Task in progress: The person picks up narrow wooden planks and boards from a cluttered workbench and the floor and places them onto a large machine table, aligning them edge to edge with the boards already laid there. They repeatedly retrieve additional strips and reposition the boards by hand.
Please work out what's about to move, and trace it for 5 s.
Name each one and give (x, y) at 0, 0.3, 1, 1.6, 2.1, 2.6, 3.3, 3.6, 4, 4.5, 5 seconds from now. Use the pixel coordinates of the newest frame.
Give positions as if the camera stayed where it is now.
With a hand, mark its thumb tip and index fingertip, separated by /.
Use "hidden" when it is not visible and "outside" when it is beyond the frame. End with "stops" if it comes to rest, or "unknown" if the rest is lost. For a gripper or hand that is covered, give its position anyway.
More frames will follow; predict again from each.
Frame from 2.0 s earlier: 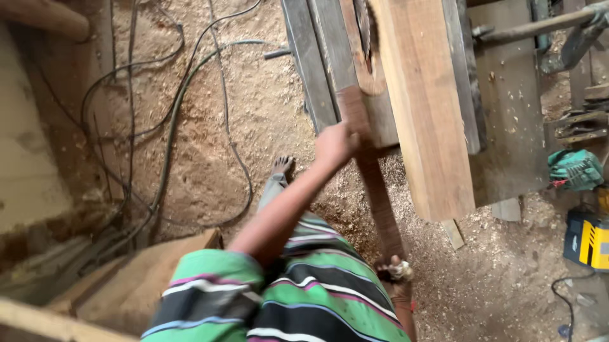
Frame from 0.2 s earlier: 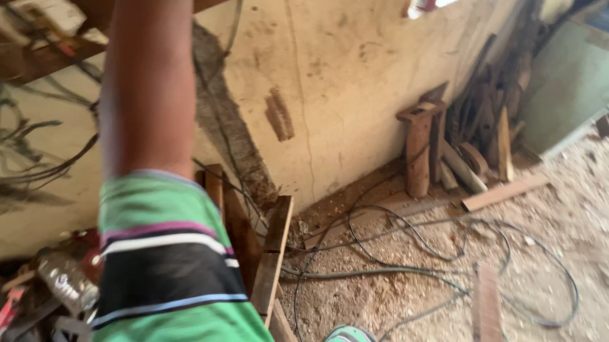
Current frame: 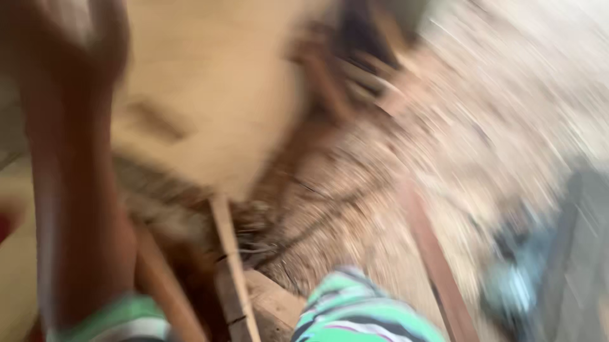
dark reddish-brown wooden plank: (438, 271) (427, 337) outside outside outside outside outside outside outside outside outside
left hand: (173, 49)/(173, 36) (401, 257)/(402, 254) outside outside outside outside outside outside outside outside outside
right hand: (464, 336)/(458, 334) outside outside outside outside outside outside outside outside outside outside

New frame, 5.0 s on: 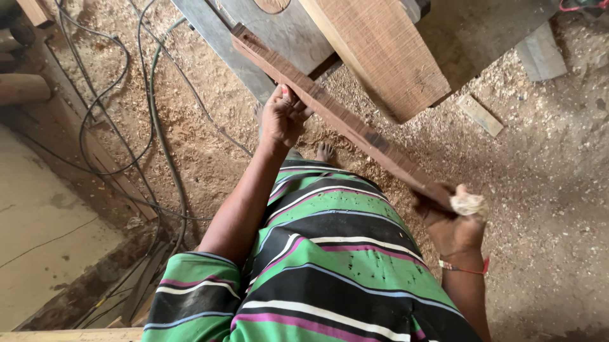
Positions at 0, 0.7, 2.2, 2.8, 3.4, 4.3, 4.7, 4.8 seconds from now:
dark reddish-brown wooden plank: (347, 123) (352, 97) (330, 42) (328, 36) (326, 27) (326, 24) (324, 21) (323, 19)
left hand: (290, 89)/(289, 97) (308, 73)/(311, 75) (295, 18)/(293, 23) (324, 54)/(324, 56) (325, 48)/(324, 54) (323, 40)/(322, 49) stops
right hand: (476, 188)/(442, 186) (410, 178)/(413, 167) (387, 152)/(387, 157) (388, 143)/(387, 149) (389, 136)/(388, 143) (388, 131)/(387, 139) stops

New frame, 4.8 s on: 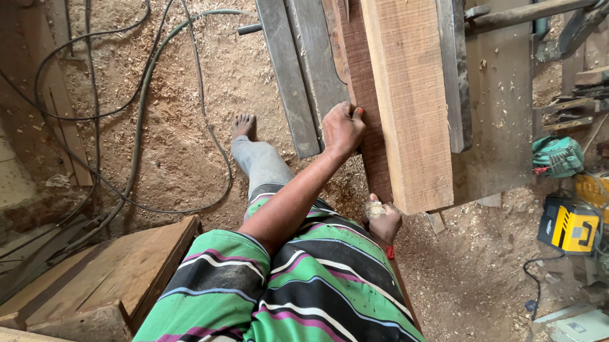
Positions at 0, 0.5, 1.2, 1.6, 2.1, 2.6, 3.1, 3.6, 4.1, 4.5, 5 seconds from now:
dark reddish-brown wooden plank: (364, 92) (366, 87) (367, 80) (366, 73) (364, 68) (362, 59) (362, 52) (363, 54) (363, 56) (363, 54) (363, 51)
left hand: (360, 108)/(353, 116) (360, 103)/(354, 110) (361, 99)/(354, 105) (361, 94)/(355, 100) (360, 89)/(354, 96) (357, 80)/(352, 88) (357, 72)/(353, 78) (363, 107)/(362, 111) (362, 107)/(360, 110) (362, 104)/(361, 107) (362, 104)/(363, 104)
right hand: (373, 201)/(370, 208) (374, 197)/(371, 205) (375, 192)/(372, 201) (376, 187)/(373, 196) (375, 183)/(373, 193) (374, 177)/(371, 187) (372, 170)/(370, 181) (370, 164)/(367, 177) (371, 163)/(366, 169) (371, 160)/(366, 168) (371, 155)/(366, 167)

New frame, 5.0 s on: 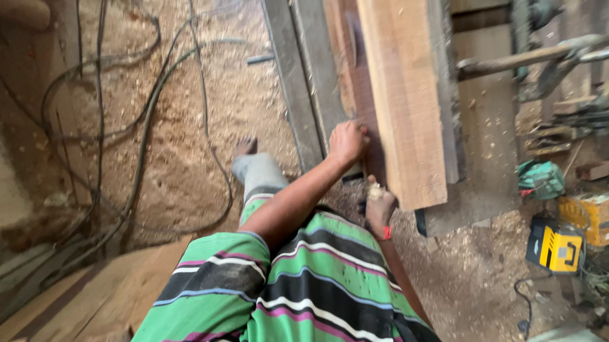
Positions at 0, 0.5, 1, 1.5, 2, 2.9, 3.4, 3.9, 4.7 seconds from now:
dark reddish-brown wooden plank: (363, 85) (365, 95) (366, 130) (405, 235) (375, 195) (362, 168) (359, 155) (358, 146) (355, 135)
left hand: (361, 134)/(362, 133) (370, 142)/(366, 141) (371, 175)/(364, 179) (393, 223)/(419, 210) (387, 191)/(383, 186) (356, 167)/(352, 169) (352, 159)/(349, 159) (353, 152)/(347, 152) (348, 134)/(345, 134)
right hand: (369, 180)/(364, 191) (378, 179)/(369, 187) (380, 215)/(374, 218) (440, 322)/(432, 318) (394, 295)/(394, 295) (376, 256)/(371, 252) (369, 246)/(367, 245) (363, 245)/(365, 237) (365, 226)/(364, 225)

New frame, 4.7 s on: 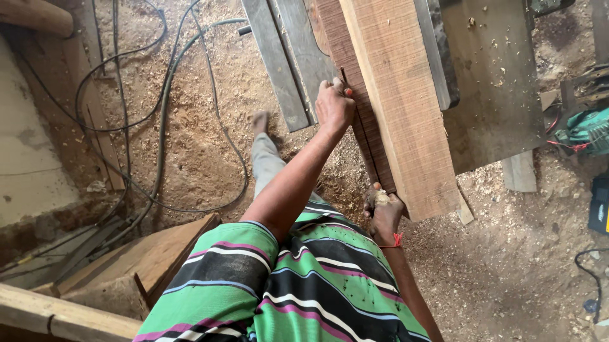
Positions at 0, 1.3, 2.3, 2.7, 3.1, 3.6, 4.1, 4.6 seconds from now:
dark reddish-brown wooden plank: (354, 90) (357, 82) (353, 64) (352, 61) (351, 54) (353, 50) (351, 48) (350, 43)
left hand: (345, 90)/(342, 91) (356, 107)/(353, 121) (350, 90)/(350, 97) (350, 86)/(349, 92) (348, 80)/(346, 89) (359, 98)/(352, 110) (353, 100)/(355, 105) (353, 91)/(351, 101)
right hand: (376, 190)/(374, 189) (373, 172)/(369, 169) (368, 151)/(365, 170) (371, 143)/(366, 167) (369, 135)/(361, 156) (372, 127)/(363, 148) (374, 119)/(361, 138) (372, 111)/(358, 129)

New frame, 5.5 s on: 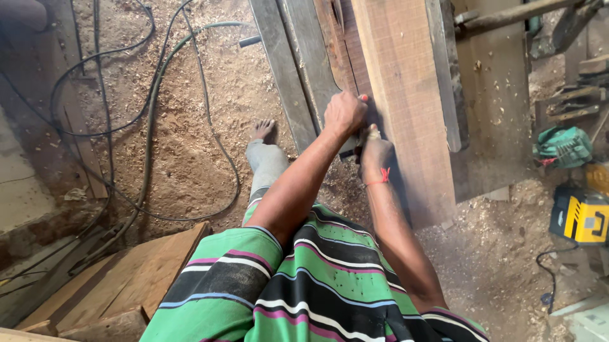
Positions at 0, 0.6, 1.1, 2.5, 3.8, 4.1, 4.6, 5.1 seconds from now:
dark reddish-brown wooden plank: (355, 52) (351, 47) (357, 67) (356, 112) (368, 186) (373, 196) (366, 239) (275, 219)
thin sawn wooden strip: hidden hidden hidden hidden (316, 174) (300, 188) (241, 243) (200, 301)
wide light wooden board: (404, 105) (404, 105) (404, 105) (412, 149) (427, 212) stops
left hand: (365, 96)/(353, 106) (370, 92)/(356, 98) (372, 120)/(359, 126) (378, 171)/(364, 162) (312, 223)/(316, 224) (290, 231)/(304, 237) (255, 294)/(272, 293) outside/(258, 339)
right hand: (373, 123)/(361, 138) (375, 119)/(362, 137) (381, 144)/(371, 149) (437, 228)/(433, 225) (390, 244)/(365, 250) (390, 249)/(366, 264) (377, 321)/(354, 303) (324, 233)/(306, 265)

